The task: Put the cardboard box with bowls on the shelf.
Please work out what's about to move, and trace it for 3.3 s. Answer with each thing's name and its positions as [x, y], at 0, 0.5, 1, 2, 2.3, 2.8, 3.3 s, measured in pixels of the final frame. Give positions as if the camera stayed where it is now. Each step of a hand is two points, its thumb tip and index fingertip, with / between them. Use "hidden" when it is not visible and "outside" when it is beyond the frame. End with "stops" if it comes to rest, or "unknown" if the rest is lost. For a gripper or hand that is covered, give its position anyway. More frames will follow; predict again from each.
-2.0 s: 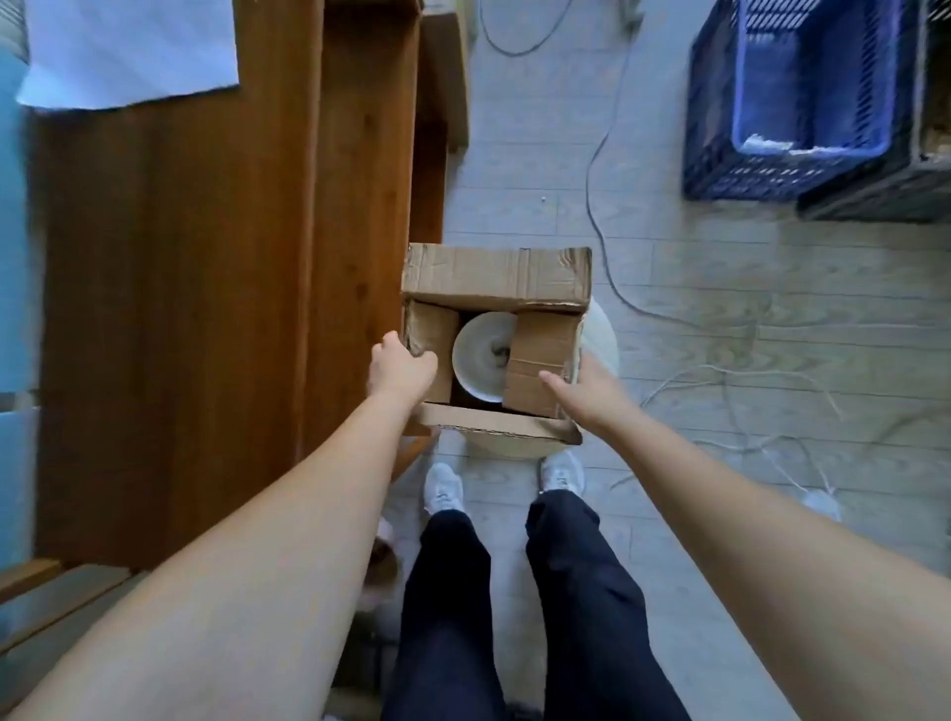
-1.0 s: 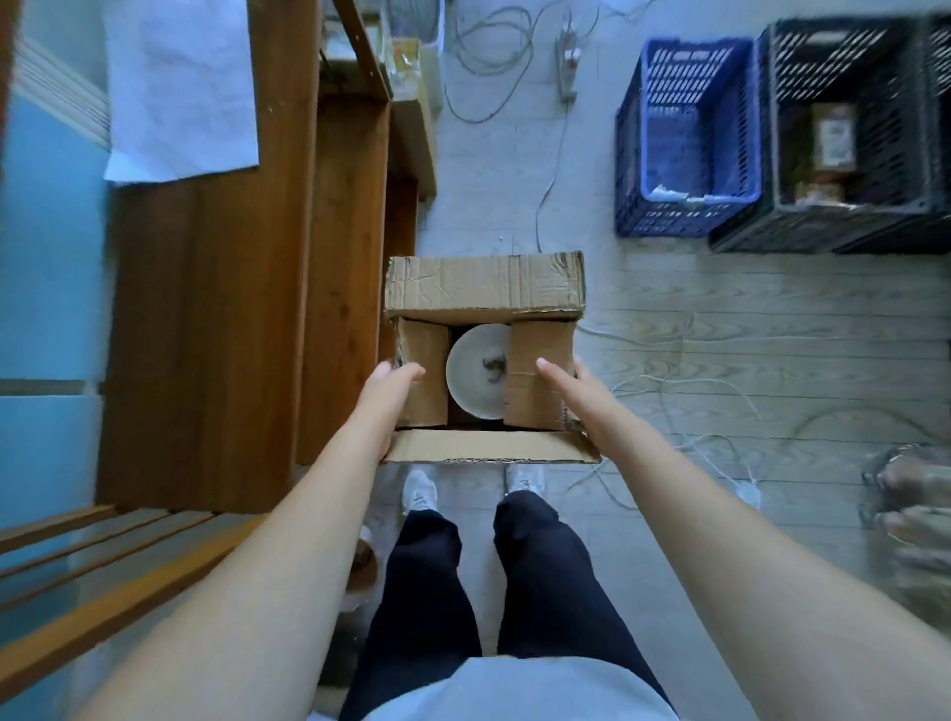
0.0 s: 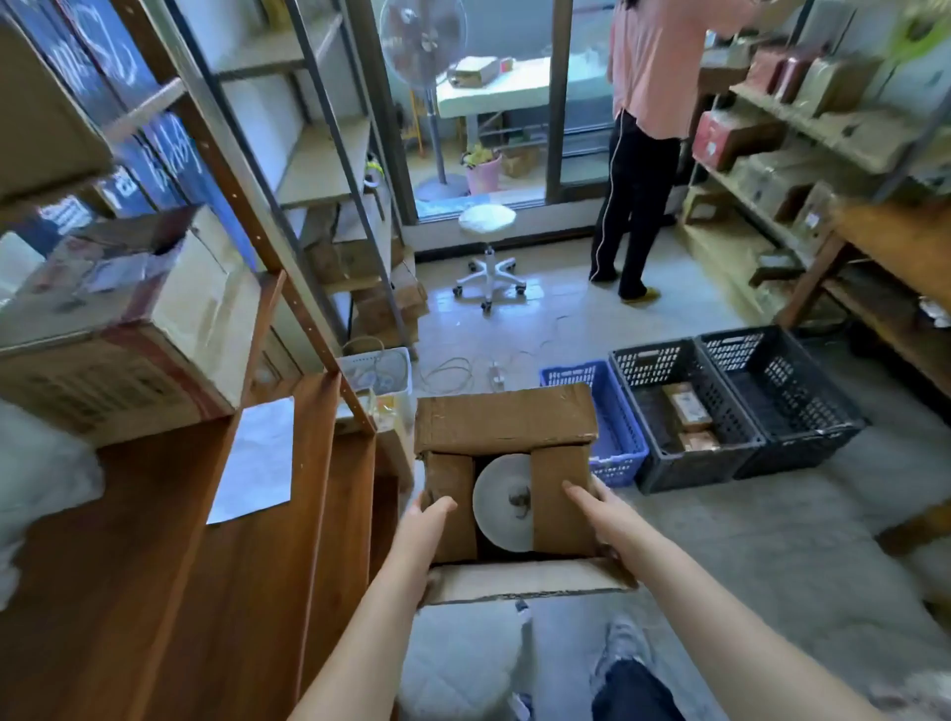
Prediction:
open cardboard box with white bowl: [511, 494] [584, 372] [560, 324] [460, 211] [453, 184] [456, 163] [445, 133]
left hand: [457, 497]/[432, 490] [547, 380]/[518, 382] [529, 326]/[507, 340] [429, 210]/[420, 219] [426, 183]/[413, 194] [430, 157]/[418, 167] [419, 130]/[414, 138]
right hand: [560, 482]/[564, 480] [625, 353]/[616, 367] [594, 308]/[586, 316] [490, 198]/[489, 211] [479, 171]/[479, 186] [481, 154]/[484, 166] [467, 124]/[469, 135]

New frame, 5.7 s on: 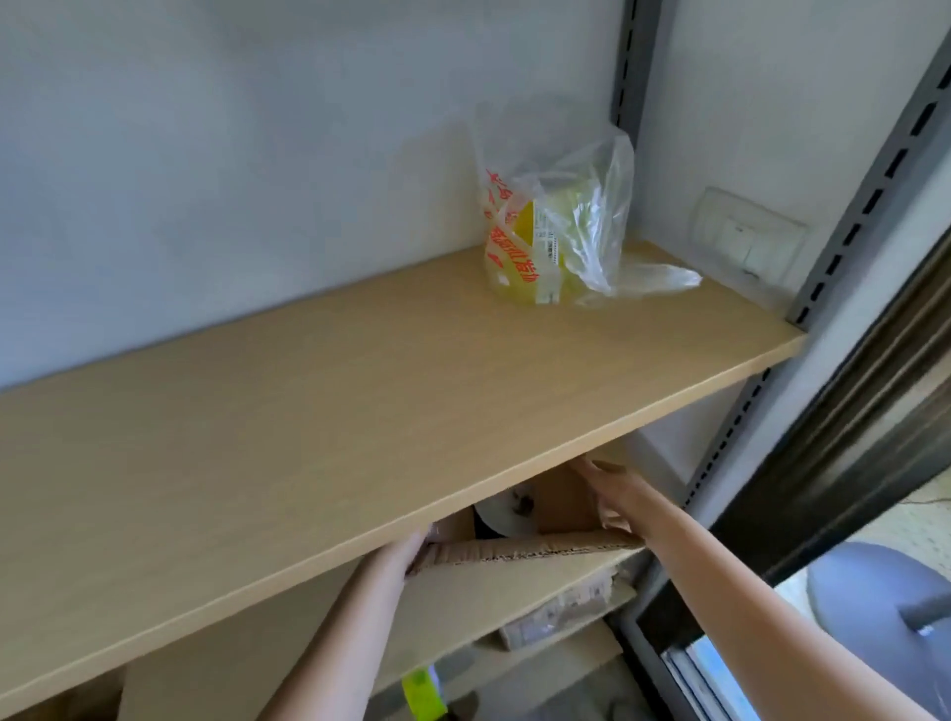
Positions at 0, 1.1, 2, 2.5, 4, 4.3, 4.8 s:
open cardboard box with white bowl: [520, 517] [358, 601] [313, 642] [331, 609] [389, 610] [370, 604] [298, 600]
left hand: [440, 512]/[444, 533] [293, 673]/[275, 683] outside [358, 708]/[362, 709] [317, 650]/[251, 638] [298, 642]/[287, 621] [181, 688]/[180, 659]
right hand: [568, 446]/[579, 466] [421, 562]/[427, 570] [412, 499]/[381, 517] [397, 587]/[396, 585] [439, 583]/[424, 558] [423, 545]/[419, 555] [369, 519]/[346, 547]

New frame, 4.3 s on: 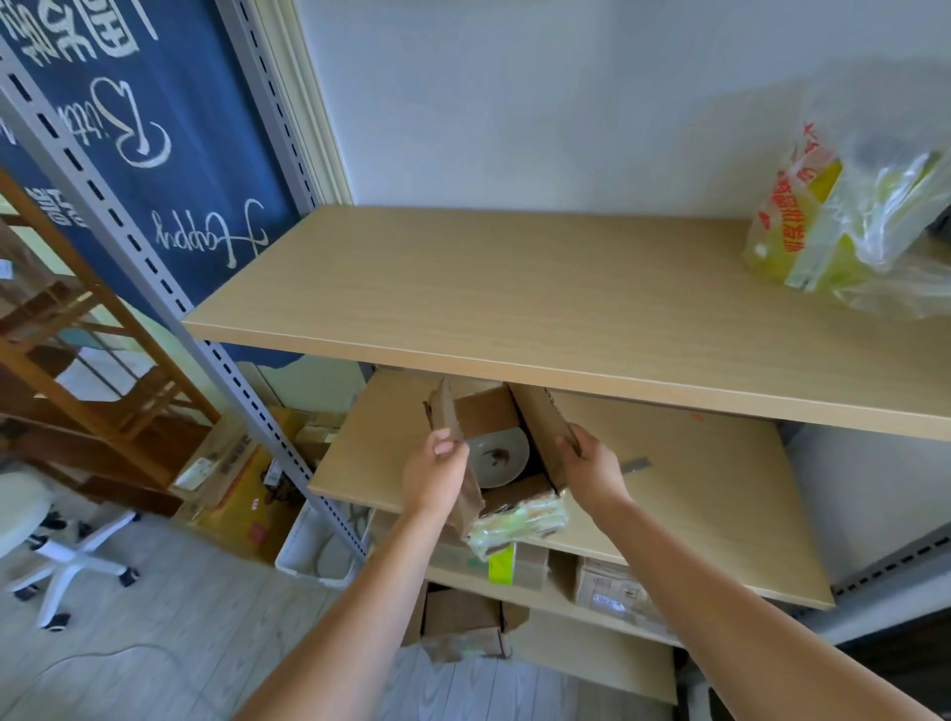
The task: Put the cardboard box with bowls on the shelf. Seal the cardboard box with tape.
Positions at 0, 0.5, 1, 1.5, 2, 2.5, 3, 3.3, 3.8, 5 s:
open cardboard box with white bowl: [501, 464] [457, 431] [457, 431] [457, 431] [457, 431] [457, 431] [455, 431] [500, 422] [510, 430] [527, 457]
yellow tape roll: [502, 563] [502, 563] [494, 549] [492, 585] [492, 580] [483, 566] [475, 537] [506, 552] [552, 567] [488, 590]
left hand: [457, 442]/[453, 428] [392, 418]/[395, 405] [483, 541]/[485, 554] [501, 545]/[500, 548] [499, 530]/[500, 545] [503, 512]/[500, 527] [421, 469]/[381, 469] [489, 487]/[498, 488] [429, 403]/[425, 373] [489, 482]/[469, 474]
right hand: [563, 440]/[556, 447] [532, 402]/[505, 415] [525, 513]/[519, 507] [528, 522]/[519, 506] [502, 530]/[503, 552] [488, 507]/[491, 508] [502, 474]/[497, 475] [512, 470]/[507, 474] [545, 477]/[543, 481] [497, 503]/[493, 508]

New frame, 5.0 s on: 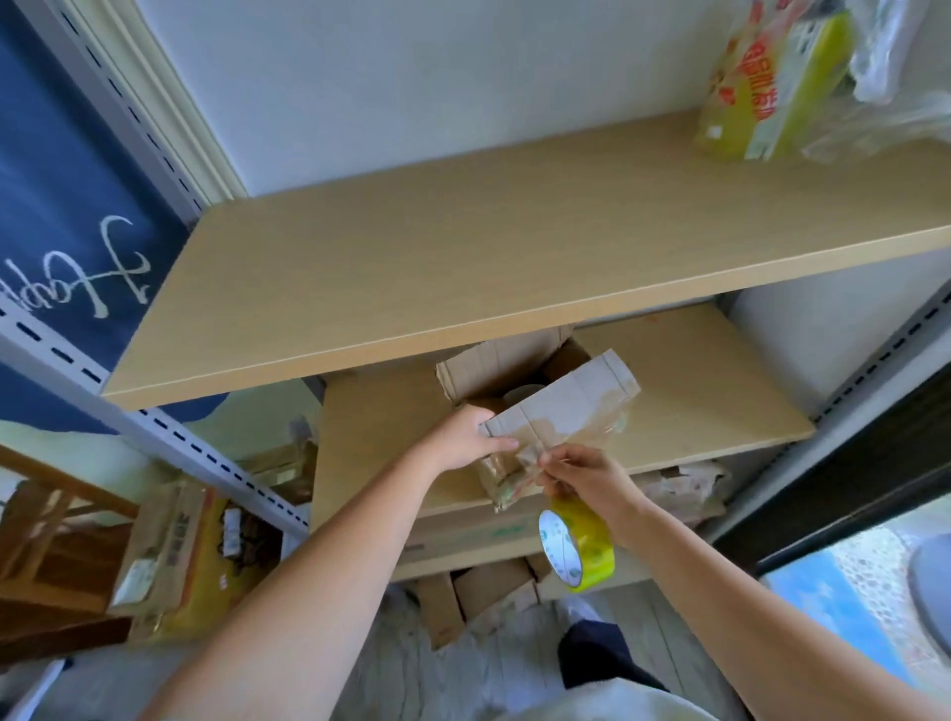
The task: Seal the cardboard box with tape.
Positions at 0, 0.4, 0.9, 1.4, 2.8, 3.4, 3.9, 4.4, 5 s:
yellow tape roll: [575, 546] [556, 530] [535, 526] [529, 541] [545, 519] [548, 514] [553, 544] [563, 541] [561, 539]
left hand: [521, 446]/[499, 446] [508, 434]/[506, 443] [520, 448]/[505, 456] [509, 451]/[497, 461] [534, 471]/[525, 454] [527, 477]/[521, 458] [532, 477]/[518, 457] [490, 500]/[474, 501] [550, 513]/[546, 506]
right hand: [542, 462]/[540, 468] [528, 452]/[524, 458] [522, 446]/[514, 455] [516, 472]/[529, 457] [547, 468]/[567, 496] [541, 490]/[539, 509] [533, 509]/[533, 522] [557, 507]/[555, 528] [629, 452]/[622, 466]

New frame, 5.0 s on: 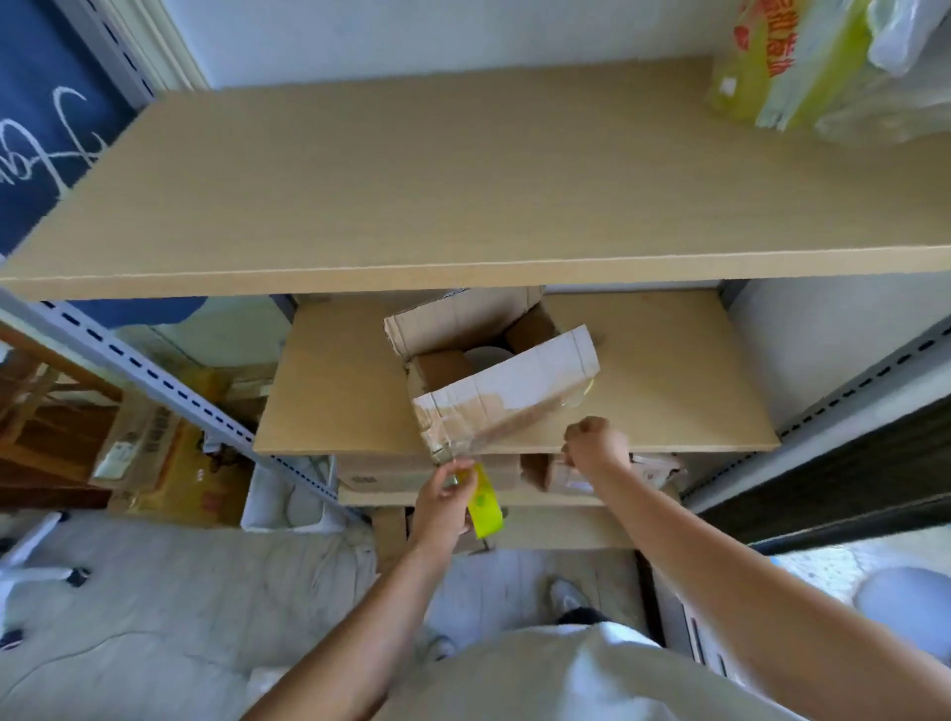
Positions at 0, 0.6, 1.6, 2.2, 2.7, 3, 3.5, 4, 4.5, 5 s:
yellow tape roll: [483, 501] [490, 504] [494, 511] [494, 511] [491, 508] [488, 522] [507, 549] [513, 533] [489, 546] [475, 565]
yellow-handled scissors: hidden hidden [632, 418] [529, 453] [516, 451] [515, 462] [594, 429] [648, 389] [682, 379] [682, 379]
left hand: [478, 475]/[477, 467] [479, 474]/[486, 466] [484, 476]/[492, 469] [483, 476]/[491, 472] [481, 468]/[491, 467] [483, 478]/[490, 478] [499, 506]/[512, 508] [503, 492]/[514, 493] [481, 506]/[490, 506] [460, 525]/[472, 523]
right hand: [575, 430]/[566, 442] [576, 363]/[583, 352] [649, 435]/[657, 431] [534, 474]/[551, 455] [516, 468]/[546, 443] [510, 481]/[539, 452] [591, 455]/[608, 447] [654, 402]/[666, 399] [520, 427]/[512, 399] [452, 457]/[406, 391]

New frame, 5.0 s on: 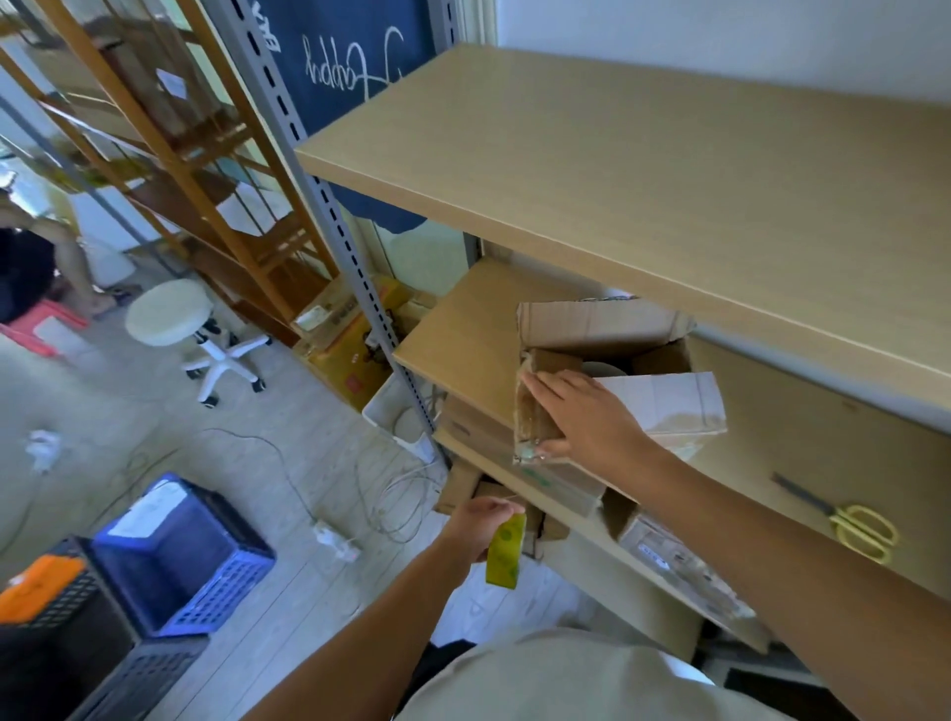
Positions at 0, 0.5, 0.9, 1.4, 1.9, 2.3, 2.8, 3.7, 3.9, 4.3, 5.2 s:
yellow tape roll: [505, 550] [488, 524] [425, 473] [387, 459] [411, 416] [430, 417] stops
left hand: [511, 509]/[522, 513] [489, 482]/[500, 488] [434, 439]/[441, 445] [396, 429]/[407, 399] [424, 385]/[415, 376] [442, 385]/[432, 389] [444, 384]/[436, 395] [496, 400]/[503, 397] [534, 408]/[526, 415] [557, 395]/[550, 412] [549, 429]/[555, 430]
right hand: [533, 445]/[524, 365] [507, 478]/[474, 440] [435, 421]/[440, 424] [412, 412]/[415, 418] [434, 368]/[424, 371] [454, 368]/[447, 373] [438, 376]/[469, 354] [535, 493]/[525, 488] [554, 455]/[544, 443] [570, 432]/[558, 419] [554, 409]/[540, 401]

